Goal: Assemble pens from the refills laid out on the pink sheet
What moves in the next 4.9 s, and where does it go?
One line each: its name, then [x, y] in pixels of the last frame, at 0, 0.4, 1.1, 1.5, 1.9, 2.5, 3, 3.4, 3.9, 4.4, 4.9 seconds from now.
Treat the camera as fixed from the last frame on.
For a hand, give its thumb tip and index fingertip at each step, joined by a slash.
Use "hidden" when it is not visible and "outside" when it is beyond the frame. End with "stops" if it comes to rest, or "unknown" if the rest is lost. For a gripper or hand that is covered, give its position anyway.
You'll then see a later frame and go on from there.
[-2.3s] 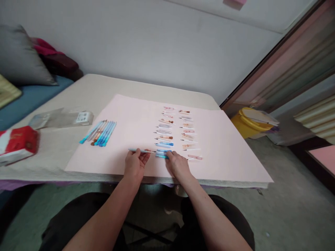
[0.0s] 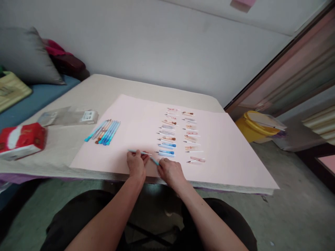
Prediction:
pale teal pen barrel with refill: [137, 152] [133, 150] [129, 147] [129, 148] [129, 147] [134, 144] [138, 146] [138, 145] [140, 144] [142, 145] [145, 145]
teal pen rear section: [156, 162] [154, 161] [152, 159] [151, 158] [151, 160] [155, 155] [154, 152] [153, 152] [153, 150] [154, 151] [155, 151]
left hand: [140, 150]/[139, 150] [136, 148]/[134, 148] [133, 145]/[131, 145] [133, 145]/[132, 145] [133, 145]/[131, 145] [138, 142]/[136, 143] [142, 144]/[141, 144] [141, 143]/[140, 144] [145, 143]/[144, 145] [147, 144]/[146, 145] [150, 144]/[150, 145]
right hand: [160, 165]/[161, 166] [157, 163]/[155, 157] [152, 160]/[151, 157] [153, 161]/[150, 155] [152, 160]/[149, 157] [155, 156]/[153, 153] [157, 153]/[152, 151] [156, 152]/[151, 150] [157, 152]/[152, 150] [157, 151]/[152, 151] [155, 151]/[157, 154]

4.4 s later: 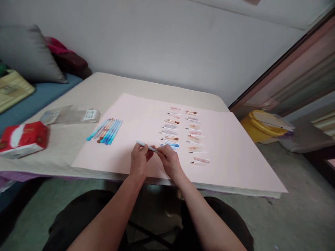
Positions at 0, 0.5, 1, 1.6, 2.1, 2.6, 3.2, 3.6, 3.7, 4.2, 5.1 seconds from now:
teal pen rear section: [157, 151] [158, 152] [158, 152] [162, 159] [161, 159] [160, 160] [161, 159] [161, 160] [161, 161] [156, 159] [154, 161]
left hand: [149, 144]/[148, 145] [152, 144]/[153, 145] [155, 145]/[156, 145] [155, 146]/[153, 144] [155, 145]/[153, 145] [156, 146]/[153, 147] [157, 148]/[154, 147] [157, 148]/[157, 149] [157, 147]/[157, 150] [151, 145]/[149, 146] [153, 146]/[153, 145]
right hand: [159, 152]/[155, 151] [158, 152]/[159, 154] [158, 151]/[158, 157] [159, 151]/[157, 158] [159, 151]/[157, 159] [158, 152]/[157, 159] [158, 152]/[157, 160] [159, 150]/[156, 157] [161, 148]/[154, 157] [161, 153]/[157, 159] [157, 174]/[157, 169]

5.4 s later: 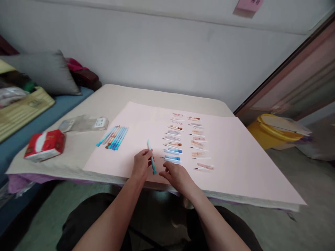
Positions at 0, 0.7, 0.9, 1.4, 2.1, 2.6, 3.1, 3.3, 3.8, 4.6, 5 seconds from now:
pale teal pen barrel with refill: [149, 147] [129, 131] stops
teal pen rear section: [153, 166] hidden hidden hidden [123, 143] stops
pale blue pen barrel: [173, 162] [173, 162] [173, 162] [173, 162] [173, 162] [170, 161] [167, 163] [163, 164] [161, 158] [152, 151] [151, 148]
left hand: [153, 151]/[153, 151] [129, 133]/[129, 134] [128, 132]/[127, 133] [137, 131]/[136, 132] [166, 167]/[164, 163] [167, 169]/[165, 164] [167, 166]/[166, 164] [167, 162]/[166, 163] [159, 155]/[160, 157] [150, 149]/[150, 149] [149, 147]/[149, 147]
right hand: [161, 173]/[163, 169] [165, 175]/[167, 173] [166, 174]/[167, 172] [190, 154]/[188, 157] [181, 165]/[177, 164] [177, 164]/[176, 163] [174, 166]/[173, 165] [170, 167]/[170, 167] [186, 163]/[183, 163] [178, 164]/[177, 164] [177, 164]/[175, 165]

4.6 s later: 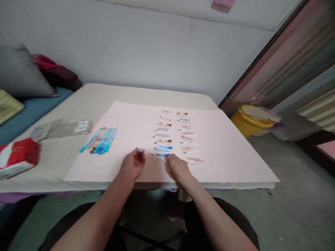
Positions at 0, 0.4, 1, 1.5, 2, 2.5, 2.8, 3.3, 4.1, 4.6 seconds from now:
pale blue pen barrel: [141, 151] [140, 148] [140, 148] [150, 153] [150, 153] [148, 155] [145, 153] [139, 150] stops
thin white pen refill: [159, 158] [156, 155] [155, 156] [158, 158] [158, 159] [157, 159] [153, 155] [147, 151] [146, 152] [148, 153]
left hand: [139, 148]/[139, 149] [138, 147]/[138, 147] [141, 145]/[140, 146] [151, 151]/[151, 153] [152, 151]/[152, 154] [152, 153]/[152, 155] [145, 152]/[144, 151] [139, 149]/[139, 149] [141, 149]/[140, 150] [144, 149]/[143, 151]
right hand: [168, 161]/[168, 160] [167, 161]/[165, 162] [167, 162]/[165, 164] [165, 162]/[163, 165] [164, 162]/[162, 165] [162, 162]/[162, 164] [170, 153]/[169, 155] [166, 157]/[165, 155] [163, 157]/[161, 157] [163, 158]/[161, 159]

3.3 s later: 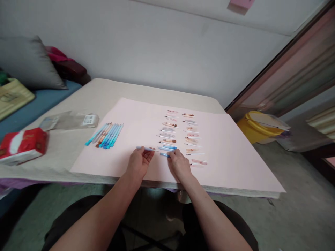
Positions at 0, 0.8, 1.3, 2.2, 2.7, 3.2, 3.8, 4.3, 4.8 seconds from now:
left hand: [145, 147]/[145, 146] [146, 147]/[145, 148] [149, 147]/[148, 149] [153, 148]/[152, 150] [153, 147]/[152, 148] [153, 147]/[150, 146] [153, 146]/[150, 145] [153, 146]/[150, 145] [155, 146]/[152, 145]
right hand: [170, 157]/[169, 155] [168, 157]/[166, 157] [168, 157]/[166, 159] [165, 159]/[167, 160] [164, 160]/[166, 160] [163, 160]/[163, 164] stops

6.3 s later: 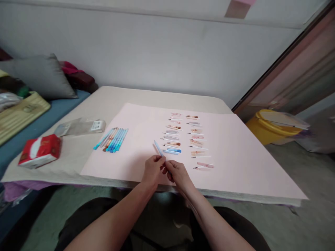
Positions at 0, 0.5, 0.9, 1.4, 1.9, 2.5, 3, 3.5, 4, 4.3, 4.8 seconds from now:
pale blue pen barrel: [157, 146] [153, 144] [150, 140] [153, 142] [153, 142] [144, 135] [128, 133] stops
blue pen rear section: [164, 159] [163, 161] [159, 158] [161, 159] [162, 160] hidden hidden [123, 145] stops
left hand: [166, 156]/[165, 160] [162, 152]/[162, 156] [158, 149]/[158, 152] [160, 151]/[160, 153] [160, 151]/[159, 153] [142, 144]/[142, 145] [126, 139]/[125, 139] [161, 158]/[161, 156] [158, 145]/[159, 146] [159, 149]/[157, 147] [163, 159]/[161, 156]
right hand: [165, 160]/[164, 169] [169, 158]/[164, 163] [166, 165]/[165, 166] [164, 165]/[164, 165] [164, 162]/[164, 167] [166, 163]/[164, 168] [166, 163]/[166, 168] [176, 154]/[176, 157] [186, 149]/[183, 150] [179, 155]/[176, 154] [175, 156]/[174, 155]

